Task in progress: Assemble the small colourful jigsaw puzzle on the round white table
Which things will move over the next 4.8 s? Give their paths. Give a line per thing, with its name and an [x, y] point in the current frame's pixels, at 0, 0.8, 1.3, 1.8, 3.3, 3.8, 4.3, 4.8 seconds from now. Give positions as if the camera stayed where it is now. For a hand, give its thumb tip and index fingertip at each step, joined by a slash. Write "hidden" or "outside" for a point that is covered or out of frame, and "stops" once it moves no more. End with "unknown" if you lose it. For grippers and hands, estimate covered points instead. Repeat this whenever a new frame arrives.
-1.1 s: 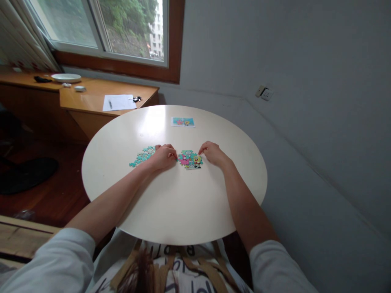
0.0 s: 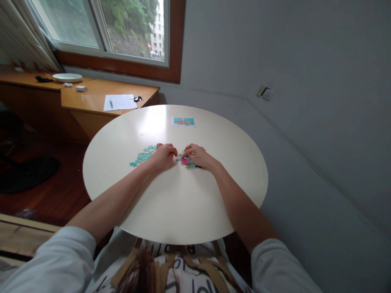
left hand: [171, 153]/[177, 158] [174, 157]/[181, 161] [173, 157]/[181, 161] [174, 157]/[181, 161] [179, 163]/[182, 162] [174, 159]/[181, 161] stops
right hand: [190, 156]/[181, 159] [209, 154]/[203, 157] [209, 157]/[203, 160] [204, 165]/[202, 162] [204, 158]/[204, 158] [199, 159]/[203, 158] stops

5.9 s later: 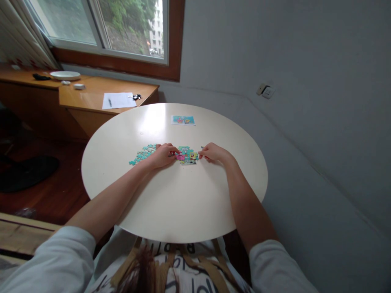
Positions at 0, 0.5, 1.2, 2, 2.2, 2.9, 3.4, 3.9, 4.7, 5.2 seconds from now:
left hand: [176, 156]/[180, 155] [173, 152]/[175, 154] [170, 151]/[174, 152] [175, 155]/[178, 158] [176, 155]/[178, 158] [174, 154]/[177, 156] [173, 152]/[176, 154] [173, 149]/[175, 150] [176, 154]/[178, 156] [172, 151]/[176, 152]
right hand: [198, 154]/[199, 159] [198, 156]/[195, 158] [200, 152]/[193, 152] [205, 152]/[199, 154] [205, 153]/[200, 154] [205, 153]/[200, 155] [204, 150]/[199, 152] [206, 145]/[201, 147] stops

